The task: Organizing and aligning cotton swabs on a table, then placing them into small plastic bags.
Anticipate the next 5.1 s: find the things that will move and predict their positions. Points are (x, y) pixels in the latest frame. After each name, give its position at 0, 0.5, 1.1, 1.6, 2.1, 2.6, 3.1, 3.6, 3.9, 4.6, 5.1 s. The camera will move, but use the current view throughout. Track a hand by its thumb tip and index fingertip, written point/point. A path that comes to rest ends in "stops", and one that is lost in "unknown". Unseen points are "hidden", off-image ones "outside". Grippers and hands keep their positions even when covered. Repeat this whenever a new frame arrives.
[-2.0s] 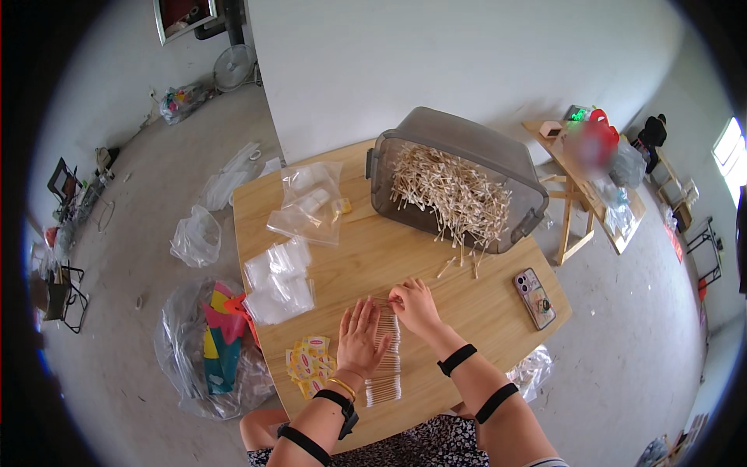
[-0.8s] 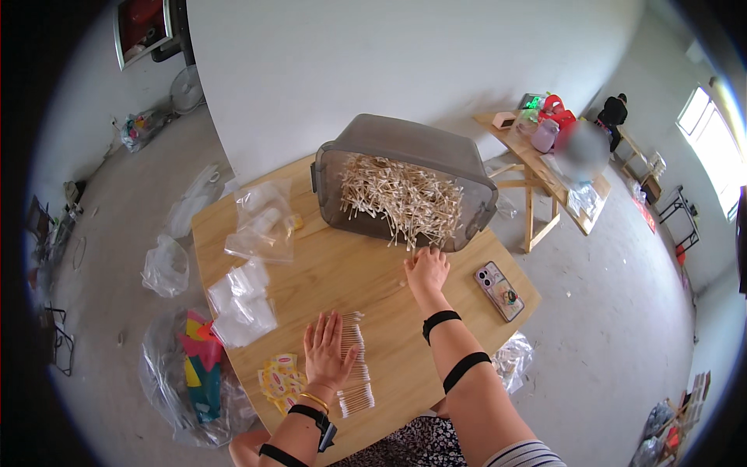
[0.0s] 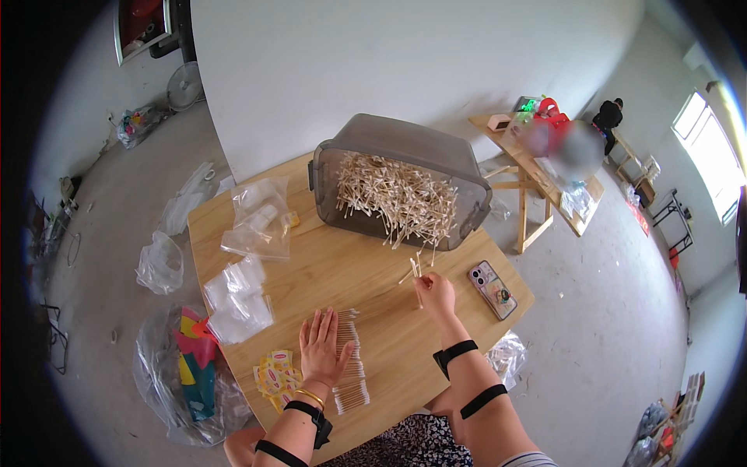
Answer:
third bunch of cotton swabs: (417, 270) (402, 276) (354, 286) (363, 304) (345, 303) (341, 305) (342, 303) (347, 309) (344, 310) (341, 318) (341, 318)
small bunch of cotton swabs: hidden hidden hidden hidden hidden hidden hidden hidden hidden (407, 230) (351, 280)
right hand: (413, 282)/(422, 283) (395, 273)/(420, 267) (364, 288)/(365, 283) (385, 302)/(385, 295) (360, 296)/(358, 291) (357, 299)/(354, 295) (360, 300)/(352, 290) (390, 299)/(384, 291) (390, 290)/(385, 286) (393, 247)/(403, 233) (366, 283)/(362, 273)

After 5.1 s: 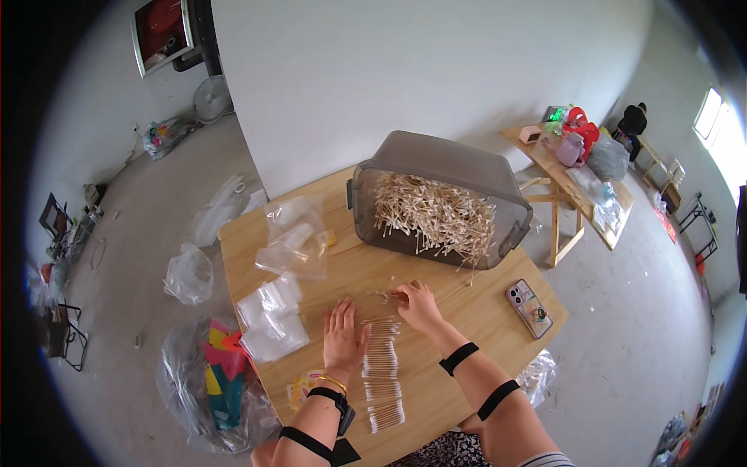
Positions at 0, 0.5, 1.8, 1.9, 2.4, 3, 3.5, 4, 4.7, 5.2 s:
small bunch of cotton swabs: (389, 298) (380, 303) (391, 305) (393, 304) (386, 306) (381, 309) (383, 308) (374, 313) stops
right hand: (404, 301)/(400, 291) (386, 292)/(382, 284) (411, 299)/(410, 294) (414, 295)/(412, 292) (399, 294)/(397, 290) (415, 301)/(420, 281) (405, 317)/(423, 290) (381, 305)/(387, 281) (415, 346)/(434, 318) (410, 382)/(422, 354)

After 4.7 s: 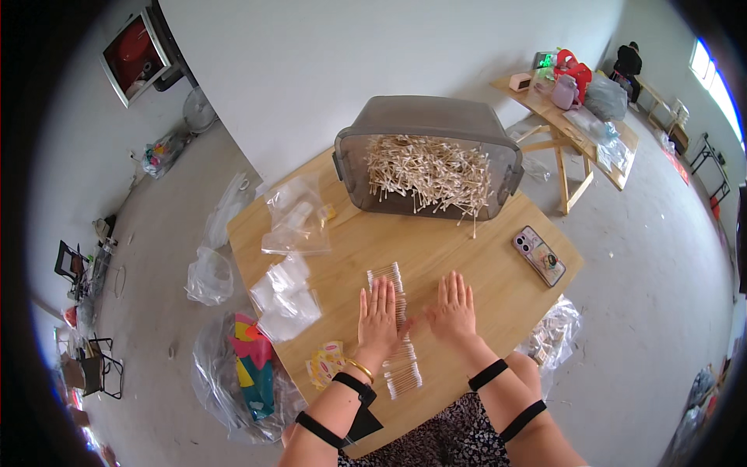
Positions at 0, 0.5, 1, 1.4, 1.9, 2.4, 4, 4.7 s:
first bunch of cotton swabs: (403, 375) (403, 375) (403, 375) (403, 375) (403, 375) (402, 375) (402, 386) (386, 403)
left hand: (418, 314)/(390, 279) (382, 377)/(353, 348) (337, 437)/(324, 426) (348, 417)/(338, 409) (399, 408)/(395, 398) (393, 402)/(389, 386) (412, 396)/(382, 368) (329, 353)/(315, 357)
right hand: (430, 307)/(446, 277) (429, 345)/(438, 314) (445, 383)/(444, 363) (441, 395)/(440, 377) (422, 381)/(415, 364) (417, 366)/(407, 355) (404, 394)/(411, 358) (384, 412)/(388, 375)

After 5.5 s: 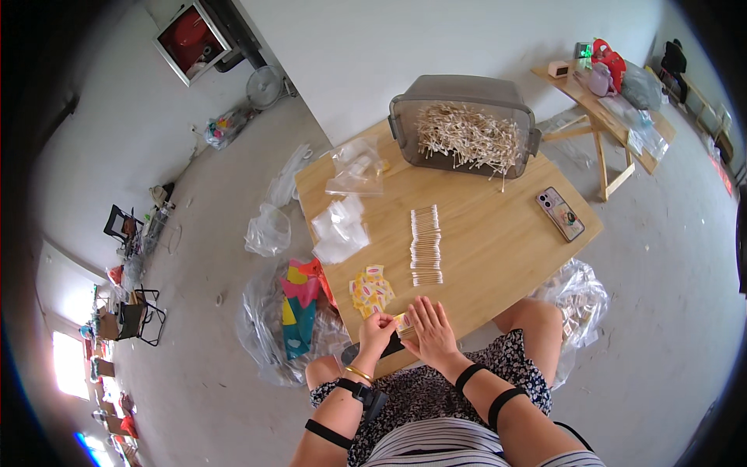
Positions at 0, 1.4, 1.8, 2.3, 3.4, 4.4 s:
first bunch of cotton swabs: (411, 323) (379, 344) (373, 350) (361, 353) (354, 354) (354, 354)
yellow paper label: (400, 321) (373, 346) (372, 349) (360, 353) stops
left hand: (397, 320)/(392, 320) (370, 350)/(364, 355) (356, 349)/(344, 343) (372, 352)/(359, 347) (428, 337)/(417, 316) (441, 303)/(421, 275)
right hand: (403, 341)/(412, 306) (381, 360)/(379, 329) (378, 367)/(381, 331) (377, 374)/(378, 333) (437, 269)/(430, 260) (454, 279)/(445, 264)

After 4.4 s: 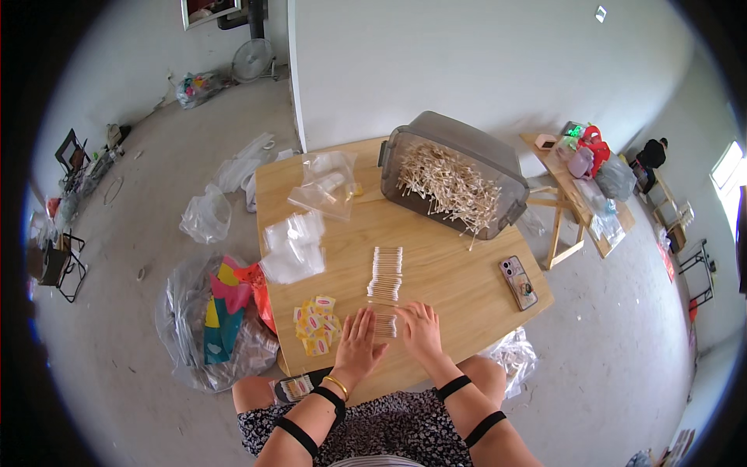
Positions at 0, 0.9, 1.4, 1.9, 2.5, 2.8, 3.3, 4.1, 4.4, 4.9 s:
second bunch of cotton swabs: (384, 325) (375, 330) (350, 375) (332, 379) (308, 386) (301, 387) (295, 389) stops
third bunch of cotton swabs: (384, 286) (384, 286) (384, 286) (384, 286) (384, 286) (384, 286) (384, 286) (380, 292) (382, 301) (383, 305)
left hand: (386, 345)/(371, 314) (381, 343)/(354, 311) (277, 375)/(268, 367) (288, 362)/(290, 377) (276, 366)/(283, 375) (286, 367)/(288, 374) (262, 369)/(262, 368) (372, 370)/(361, 346) (391, 326)/(376, 294) (394, 329)/(375, 295)
right hand: (404, 325)/(397, 308) (372, 348)/(388, 314) (345, 387)/(352, 350) (336, 393)/(341, 357) (329, 397)/(333, 358) (320, 401)/(320, 364) (355, 359)/(357, 334) (392, 287)/(386, 281) (394, 299)/(386, 291) (396, 282)/(390, 275)

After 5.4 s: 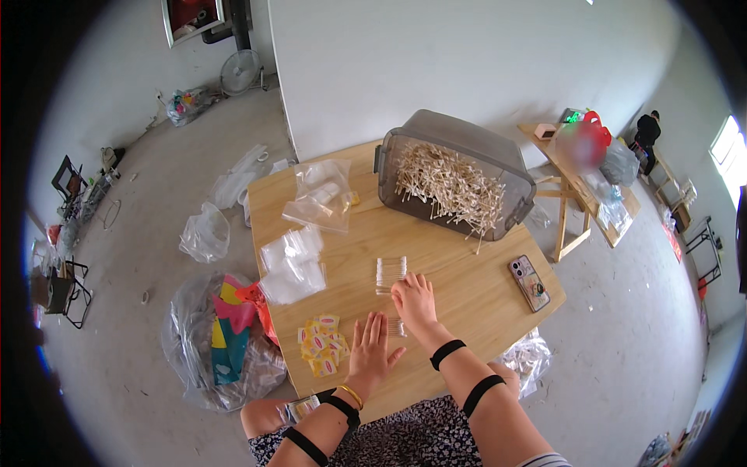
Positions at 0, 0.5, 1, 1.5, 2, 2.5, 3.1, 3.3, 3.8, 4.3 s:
third bunch of cotton swabs: (391, 327) (393, 342) (395, 342) (382, 342) (387, 340) (355, 385) (336, 396) (327, 396) (320, 399) (309, 406)
small clear plastic bag: (299, 410) (299, 410) (299, 410) (299, 410) (299, 410) (299, 410) (312, 401) (309, 401) (312, 401) (305, 407)
left hand: (404, 348)/(383, 315) (404, 366)/(382, 334) (400, 358)/(376, 321) (392, 358)/(364, 325) (396, 357)/(374, 324) (284, 390)/(268, 375) (287, 383)/(302, 389) (284, 384)/(300, 385) (287, 388)/(292, 396) (269, 392)/(276, 393)
right hand: (396, 293)/(397, 294) (409, 326)/(405, 325) (407, 354)/(412, 329) (382, 358)/(395, 323) (380, 355)/(395, 322) (353, 401)/(359, 363) (340, 410)/(341, 376) (332, 411)/(332, 378) (331, 416)/(333, 377) (356, 374)/(357, 350)

